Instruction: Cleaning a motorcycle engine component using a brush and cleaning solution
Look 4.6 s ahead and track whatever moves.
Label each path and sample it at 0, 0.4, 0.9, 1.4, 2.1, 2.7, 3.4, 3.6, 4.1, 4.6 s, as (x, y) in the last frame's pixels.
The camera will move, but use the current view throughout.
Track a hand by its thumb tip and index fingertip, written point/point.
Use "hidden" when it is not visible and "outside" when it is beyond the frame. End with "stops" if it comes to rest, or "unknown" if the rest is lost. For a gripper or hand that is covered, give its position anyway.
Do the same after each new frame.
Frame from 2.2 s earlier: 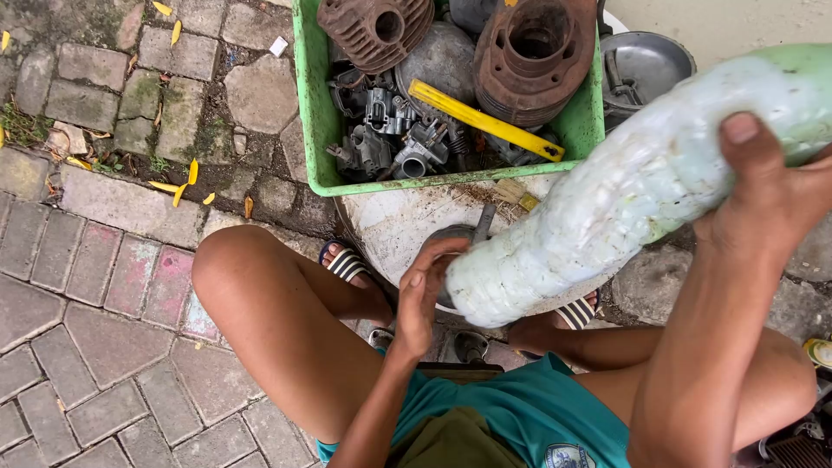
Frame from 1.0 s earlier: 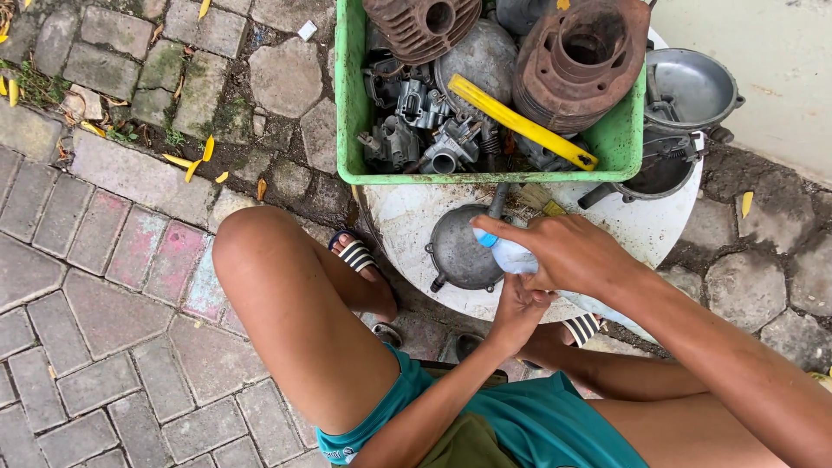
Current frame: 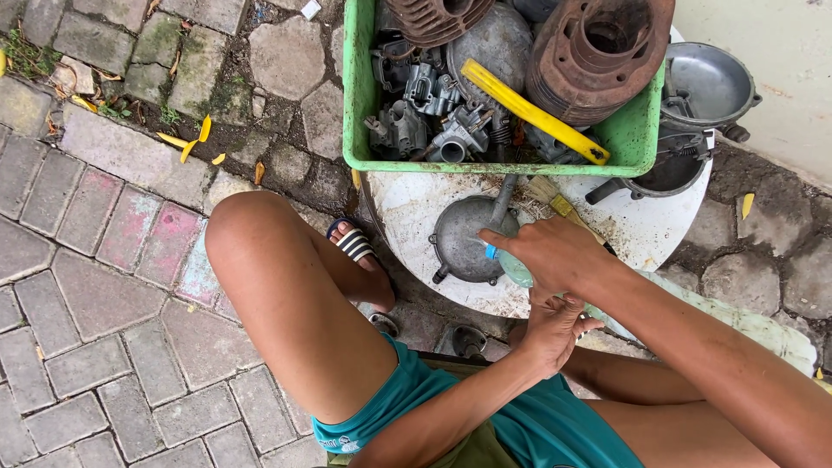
large plastic bottle with blue cap: (637, 299) (640, 303) (626, 324) (634, 268) (781, 241) (790, 252) (770, 213) stops
wooden paintbrush with black tip: (563, 208) (563, 208) (563, 208) (563, 208) (563, 208) (563, 208) (575, 212) (561, 208) (553, 239) (523, 252)
left hand: (577, 292)/(575, 279) (590, 294)/(587, 282) (593, 304)/(584, 305) (615, 280)/(602, 242) (752, 248)/(757, 192) (761, 250)/(765, 206) (595, 183)/(608, 162) (518, 208)/(520, 201) (505, 247)/(483, 204) (515, 221)/(525, 216)
right hand: (544, 295)/(484, 234) (547, 297)/(496, 236) (551, 301)/(497, 234) (624, 293)/(715, 204) (789, 254)/outside (794, 269)/outside (586, 240)/(600, 213) (577, 236)/(586, 212) (589, 263)/(575, 241) (564, 278)/(573, 254)

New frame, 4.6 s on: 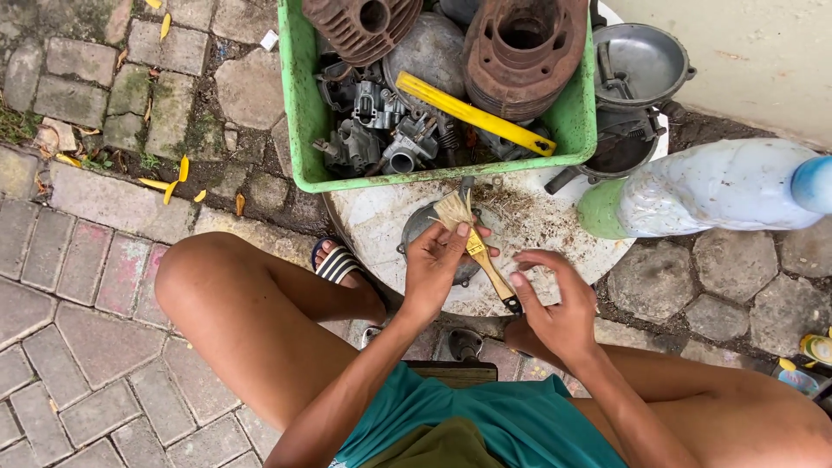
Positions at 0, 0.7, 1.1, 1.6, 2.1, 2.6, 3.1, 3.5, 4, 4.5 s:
large plastic bottle with blue cap: (709, 190) (649, 214) (582, 253) (604, 286) (610, 289) (611, 294) (614, 297) (614, 304) (581, 292) (668, 235)
wooden paintbrush with black tip: (481, 255) (578, 242) (472, 269) (452, 285) (448, 291) (452, 289) (459, 287) (446, 291) (468, 283) (556, 255)
left hand: (465, 227)/(476, 219) (583, 198)/(580, 202) (465, 240)/(472, 229) (452, 256)/(449, 246) (447, 251)/(453, 250) (453, 256)/(453, 250) (461, 261)/(458, 249) (466, 262)/(449, 258) (469, 243)/(472, 238) (586, 219)/(585, 204)
right hand: (521, 276)/(525, 252) (637, 227)/(660, 174) (583, 276)/(579, 248) (569, 298)/(591, 276) (566, 293)/(598, 268) (567, 290)/(603, 267) (573, 294)/(610, 271) (580, 300)/(620, 282) (568, 307)/(597, 301) (639, 255)/(686, 220)

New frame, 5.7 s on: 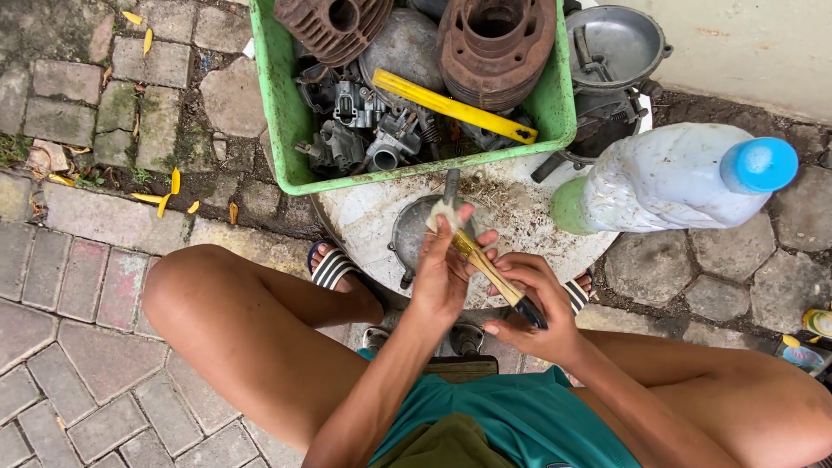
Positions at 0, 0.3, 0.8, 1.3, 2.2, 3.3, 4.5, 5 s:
wooden paintbrush with black tip: (481, 261) (518, 261) (465, 235) (443, 257) (426, 236) (414, 288) (459, 307) (473, 283)
left hand: (441, 216)/(465, 212) (460, 237)/(480, 236) (410, 256)/(401, 232) (408, 263)/(393, 235) (405, 268)/(391, 239) (373, 253)/(379, 229) (413, 246)/(401, 214) (414, 248)/(401, 216)
right hand: (485, 325)/(501, 271) (518, 256)/(503, 254) (442, 233)/(438, 228) (434, 270)/(415, 258) (413, 243)/(401, 234) (409, 293)/(402, 276) (453, 309)/(437, 291) (461, 282)/(448, 268)

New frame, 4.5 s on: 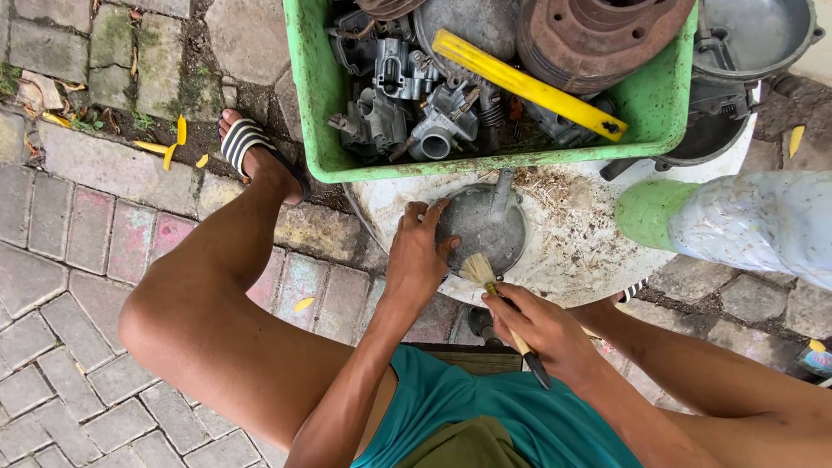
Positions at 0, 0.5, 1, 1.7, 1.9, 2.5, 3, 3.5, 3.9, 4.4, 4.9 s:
wooden paintbrush with black tip: (507, 319) (526, 295) (530, 258) (524, 225) (503, 237) (497, 247) (505, 266) (514, 283) (544, 254) (567, 233) (565, 237)
left hand: (457, 241)/(446, 202) (457, 243)/(444, 205) (458, 243)/(444, 204) (458, 248)/(444, 209) (458, 246)/(444, 209) (441, 251)/(437, 215) stops
right hand: (500, 319)/(484, 299) (512, 292)/(499, 275) (520, 256)/(504, 238) (513, 230)/(497, 212) (484, 236)/(467, 220) (483, 256)/(465, 239) (489, 276)/(472, 262) (501, 289)/(479, 274) (532, 256)/(515, 236) (550, 220)/(537, 208) (543, 228)/(527, 219)

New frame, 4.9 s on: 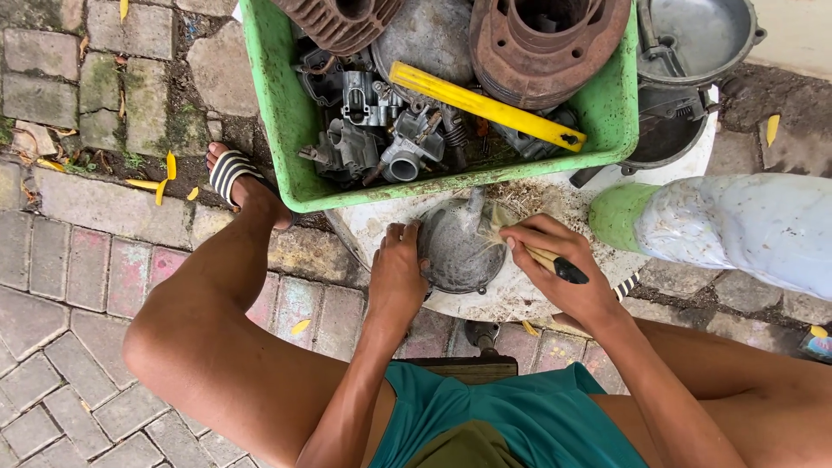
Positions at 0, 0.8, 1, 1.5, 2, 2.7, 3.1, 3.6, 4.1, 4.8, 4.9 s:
wooden paintbrush with black tip: (533, 250) (528, 304) (500, 338) (505, 326) (490, 293) (442, 271) (425, 271) (459, 297) (464, 341) (481, 349) (493, 337)
left hand: (424, 269)/(415, 229) (419, 269)/(412, 230) (417, 270)/(410, 222) (412, 274)/(411, 224) (423, 268)/(413, 230) (402, 275)/(406, 251) (394, 271)/(400, 247) (398, 258)/(402, 240) (391, 261)/(401, 231) (409, 256)/(415, 233) (408, 261)/(416, 231)
right hand: (511, 242)/(496, 234) (510, 303)/(493, 282) (482, 328)/(473, 309) (485, 314)/(475, 290) (484, 294)/(466, 280) (433, 272)/(420, 260) (423, 277)/(417, 266) (445, 307)/(428, 299) (451, 336)/(435, 323) (469, 342)/(456, 324) (477, 324)/(467, 316)

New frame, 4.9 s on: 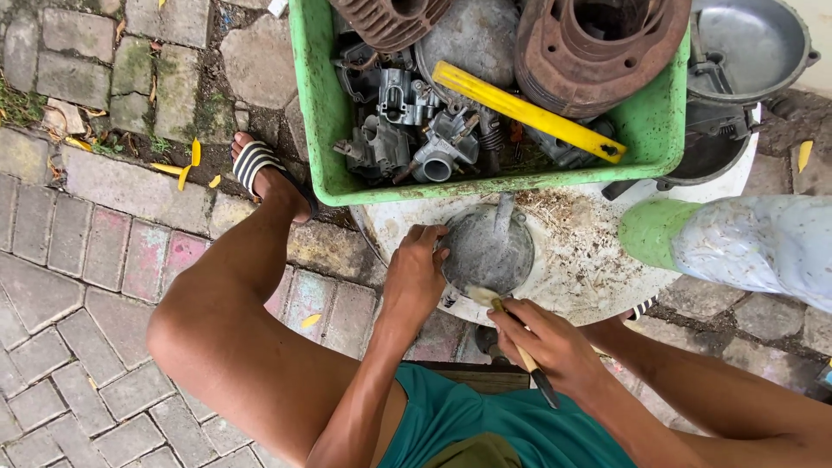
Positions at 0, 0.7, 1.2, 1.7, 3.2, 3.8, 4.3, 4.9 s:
wooden paintbrush with black tip: (517, 343) (520, 284) (504, 238) (483, 250) (561, 256) (577, 274) (577, 303) (563, 270)
left hand: (433, 261)/(443, 231) (444, 251)/(453, 230) (437, 258)/(445, 229) (425, 248)/(432, 218) (463, 267)/(457, 230) stops
right hand: (501, 329)/(492, 320) (519, 287)/(500, 270) (492, 242)/(478, 229) (466, 250)/(455, 239) (537, 252)/(523, 240) (550, 269)/(534, 256) (550, 288)/(531, 281) (535, 267)/(517, 250)

